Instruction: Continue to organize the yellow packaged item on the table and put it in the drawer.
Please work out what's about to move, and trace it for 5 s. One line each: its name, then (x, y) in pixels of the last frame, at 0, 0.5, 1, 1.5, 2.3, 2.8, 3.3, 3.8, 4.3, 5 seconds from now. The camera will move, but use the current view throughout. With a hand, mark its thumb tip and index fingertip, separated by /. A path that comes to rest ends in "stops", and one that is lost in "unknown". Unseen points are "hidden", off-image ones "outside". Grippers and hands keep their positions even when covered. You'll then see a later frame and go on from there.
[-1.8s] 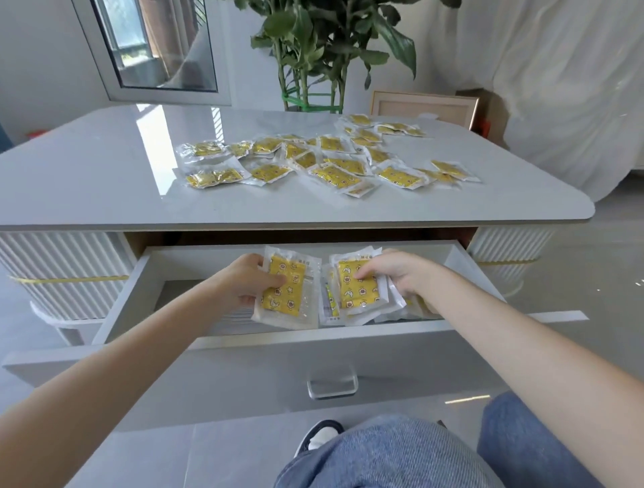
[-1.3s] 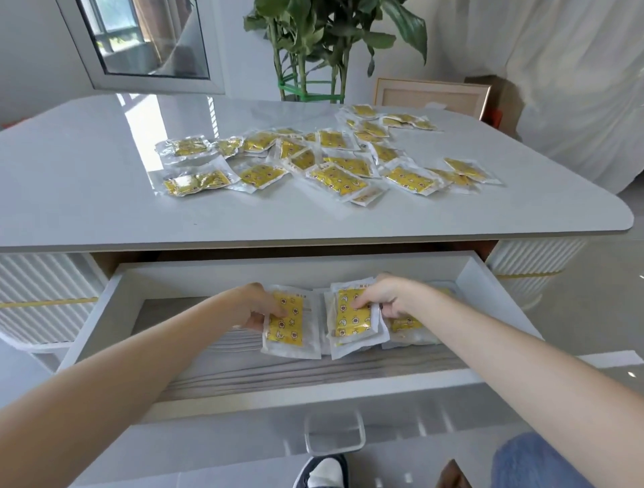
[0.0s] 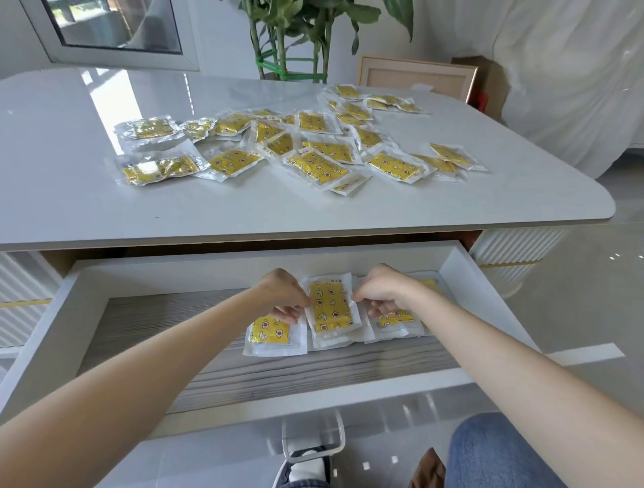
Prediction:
yellow packet with clear border: (330, 305) (256, 305) (227, 326) stops
yellow packet with clear border: (232, 162) (232, 162) (232, 162) (232, 162) (232, 162) (241, 161) (233, 174) (219, 168) (156, 309) (166, 322)
yellow packet with clear border: (318, 167) (318, 167) (318, 167) (318, 167) (318, 167) (314, 172) (315, 179) (312, 162) (271, 293) (251, 304)
yellow packet with clear border: (348, 184) (348, 184) (348, 184) (348, 184) (348, 184) (348, 184) (342, 202) (328, 205) (319, 325) (271, 337)
left hand: (314, 304)/(305, 304) (231, 303)/(227, 302) (200, 324)/(196, 330) (206, 265)/(211, 266) (249, 156)/(235, 134) (255, 165)/(227, 136) (257, 176)/(223, 121) (226, 149)/(207, 113) (158, 293)/(166, 288) (162, 313)/(140, 291)
right hand: (355, 300)/(360, 298) (283, 308)/(284, 311) (249, 316)/(257, 317) (248, 247)/(243, 247) (310, 163)/(320, 153) (290, 183)/(328, 149) (292, 184)/(336, 148) (293, 164)/(310, 154) (271, 294)/(267, 293) (250, 309)/(262, 293)

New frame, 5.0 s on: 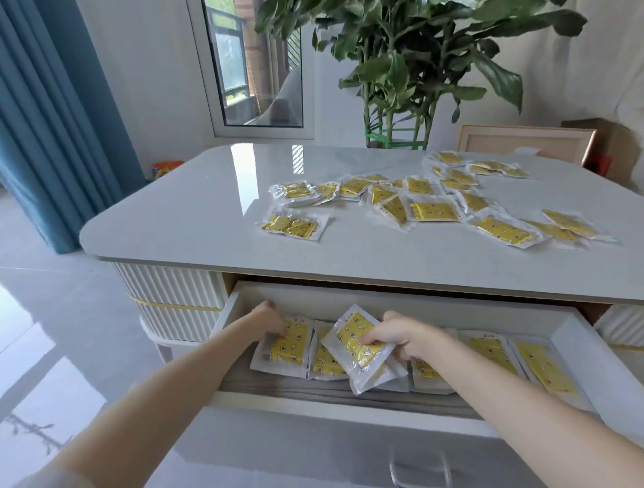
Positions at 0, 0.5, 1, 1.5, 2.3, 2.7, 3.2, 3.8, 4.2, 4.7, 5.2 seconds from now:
yellow packet with clear border: (359, 339) (358, 332) (332, 329) (285, 343) (292, 347) (284, 348) stops
yellow packet with clear border: (376, 373) (379, 368) (370, 352) (381, 353) stops
yellow packet with clear border: (434, 211) (434, 211) (434, 211) (434, 211) (434, 211) (434, 211) (434, 211) (426, 217) (422, 221) (389, 233) (360, 245)
yellow packet with clear border: (474, 201) (474, 201) (474, 201) (474, 201) (474, 201) (474, 201) (474, 201) (474, 201) (478, 199) (453, 211) (421, 223)
yellow packet with clear border: (420, 186) (420, 186) (420, 186) (420, 186) (420, 186) (420, 186) (420, 186) (420, 186) (420, 186) (396, 192) (371, 197)
yellow packet with clear border: (571, 224) (571, 224) (571, 224) (571, 224) (571, 224) (571, 224) (571, 224) (562, 217) (531, 202) (502, 213) (478, 214)
yellow packet with clear border: (553, 232) (553, 232) (553, 232) (553, 232) (553, 232) (553, 232) (553, 232) (526, 224) hidden hidden hidden
yellow packet with clear border: (395, 209) (395, 209) (395, 209) (395, 209) (395, 209) (395, 209) (395, 209) (395, 209) (395, 209) (379, 207) (347, 219)
left hand: (286, 334)/(269, 313) (344, 315)/(332, 336) (316, 319)/(317, 321) (284, 315)/(266, 306) (283, 384)/(321, 329) (340, 324)/(347, 292) (394, 207)/(402, 185) (476, 201)/(469, 182) (483, 198)/(475, 187) (454, 209)/(448, 198) (410, 203)/(412, 193)
right hand: (358, 344)/(369, 331) (356, 339)/(367, 335) (378, 335)/(381, 330) (413, 332)/(414, 302) (372, 389)/(356, 326) (380, 309)/(373, 299) (484, 229)/(478, 213) (509, 213)/(530, 209) (504, 203)/(506, 195) (483, 217)/(477, 209) (466, 217)/(458, 217)

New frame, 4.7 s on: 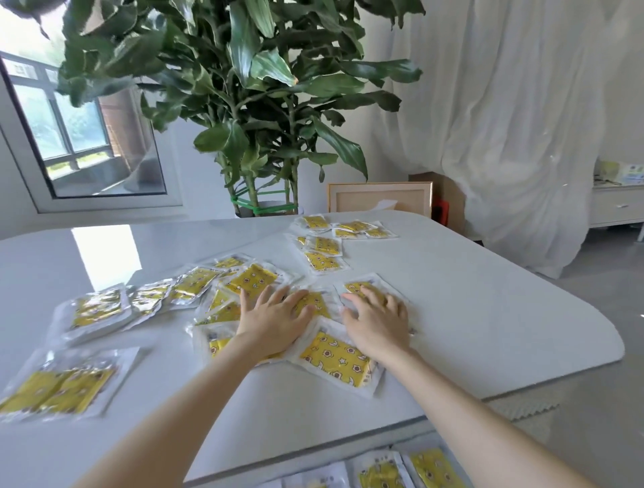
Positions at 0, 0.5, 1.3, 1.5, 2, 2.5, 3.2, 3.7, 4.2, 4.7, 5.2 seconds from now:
yellow packet with clear border: (241, 346) (185, 393) (171, 408) (191, 398) (262, 350) (345, 303) (309, 319) outside outside outside hidden
yellow packet with clear border: (336, 358) (336, 358) (303, 409) (297, 389) (299, 355) (374, 318) (351, 332) outside outside outside outside
yellow packet with clear border: (313, 304) (268, 339) (268, 339) (268, 339) (274, 336) (279, 334) (258, 316) outside outside outside outside
yellow packet with clear border: (252, 282) (212, 300) stops
yellow packet with clear border: (366, 293) (338, 306) (342, 312) stops
yellow packet with clear border: (223, 314) (169, 351) stops
left hand: (312, 303)/(308, 285) (250, 315)/(255, 296) (212, 401)/(183, 352) (205, 367)/(207, 371) (268, 324)/(270, 332) (293, 322)/(241, 311) (261, 314)/(234, 310) outside outside outside outside
right hand: (347, 306)/(341, 292) (322, 317)/(317, 314) (263, 410)/(316, 387) (275, 372)/(308, 367) (302, 333)/(310, 327) (382, 303)/(386, 310) (343, 334)/(346, 318) outside/(261, 478) outside outside outside

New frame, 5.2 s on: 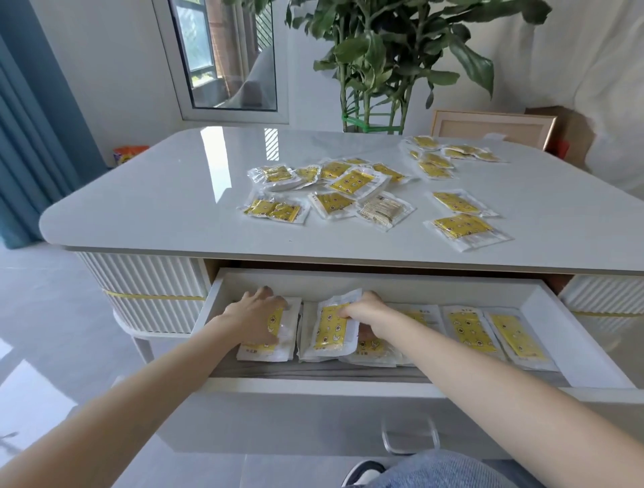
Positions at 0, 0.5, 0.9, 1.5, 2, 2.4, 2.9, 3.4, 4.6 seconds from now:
yellow packet with clear border: (332, 327) (321, 329) (320, 330) (312, 329) stops
yellow packet with clear border: (353, 182) (353, 182) (353, 182) (353, 182) (353, 182) (353, 182) (363, 177) (371, 173) (374, 165)
yellow packet with clear border: (458, 203) (458, 203) (458, 203) (458, 203) (458, 203) (458, 203) (436, 189) (434, 195) (463, 231)
left hand: (277, 338)/(284, 298) (274, 367)/(289, 302) (277, 366)/(290, 301) (325, 308)/(327, 277) (394, 212)/(397, 192) (377, 185)/(367, 167) (370, 191)/(347, 162) (378, 172)/(361, 151) (381, 157)/(373, 160)
right hand: (337, 315)/(343, 309) (326, 320)/(339, 310) (330, 348)/(325, 310) (353, 291)/(342, 283) (457, 224)/(454, 212) (436, 216)/(446, 199) (437, 192)/(432, 193) (422, 199)/(458, 187) (460, 229)/(436, 206)

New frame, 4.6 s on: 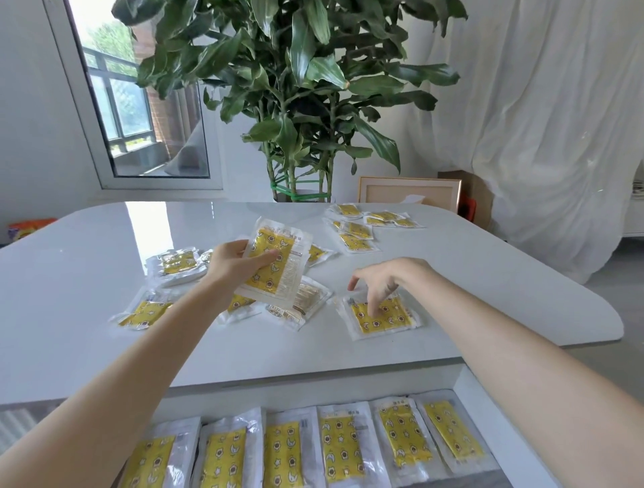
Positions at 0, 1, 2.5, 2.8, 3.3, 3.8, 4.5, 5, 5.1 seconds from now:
yellow packet with clear border: (271, 260) (273, 275) (140, 463) (135, 466) outside (117, 478) stops
yellow packet with clear border: (380, 315) (376, 331) (250, 453) (237, 450) (234, 457) (302, 435) (408, 424) (415, 431) (417, 430)
yellow packet with clear border: (382, 324) (376, 344) (237, 481) (229, 471) (234, 475) (306, 450) hidden hidden hidden
left hand: (279, 250)/(272, 252) (282, 265)/(274, 262) (124, 464)/(126, 448) (119, 460)/(124, 451) (175, 463)/(168, 420) (229, 431)/(231, 398) (354, 418)/(363, 392) (399, 431)/(387, 405) (405, 426)/(387, 424)
right hand: (374, 318)/(352, 288) (372, 335)/(375, 319) (249, 456)/(256, 451) (233, 451)/(240, 443) (241, 436)/(259, 423) (322, 424)/(327, 406) (423, 403)/(427, 402) (419, 438)/(406, 402) (432, 433)/(414, 406)

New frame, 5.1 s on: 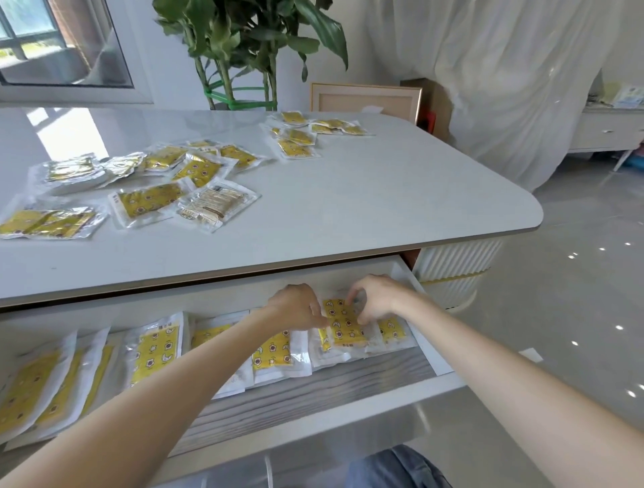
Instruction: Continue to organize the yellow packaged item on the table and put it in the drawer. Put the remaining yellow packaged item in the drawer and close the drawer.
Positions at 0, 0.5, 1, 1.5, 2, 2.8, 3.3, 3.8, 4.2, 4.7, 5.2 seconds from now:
yellow packet with clear border: (345, 322) (373, 317) (373, 317) (373, 317) (373, 317) (373, 317) (373, 317) (373, 317) hidden hidden hidden
yellow packet with clear border: (150, 199) (150, 199) (150, 199) (150, 199) (150, 199) (153, 191) (193, 184) (231, 175) (271, 174) (266, 167) (215, 171)
packet with white printed back: (214, 204) (214, 204) (214, 204) (214, 204) (214, 204) (196, 210) (161, 189) (206, 157) (261, 150) (257, 144) (196, 148)
yellow packet with clear border: (198, 170) (198, 170) (198, 170) (198, 170) (198, 170) (198, 170) (198, 170) (198, 170) (199, 170) (196, 167) (80, 154)
left hand: (332, 318)/(318, 319) (359, 313)/(351, 320) (334, 297)/(337, 297) (242, 254)/(252, 251) (131, 196)/(132, 181) (153, 211)/(141, 173) (149, 156)/(157, 143) (128, 142)/(136, 136) (195, 163)/(170, 157) (209, 172)/(181, 179) (75, 147)/(61, 152)
right hand: (357, 322)/(344, 302) (402, 288)/(390, 280) (386, 271)/(376, 269) (310, 221)/(300, 214) (243, 205)/(203, 178) (211, 205)/(196, 195) (189, 178)/(203, 169) (226, 170)/(232, 167) (273, 167)/(287, 171) (271, 160)/(281, 162) (212, 163)/(231, 163)

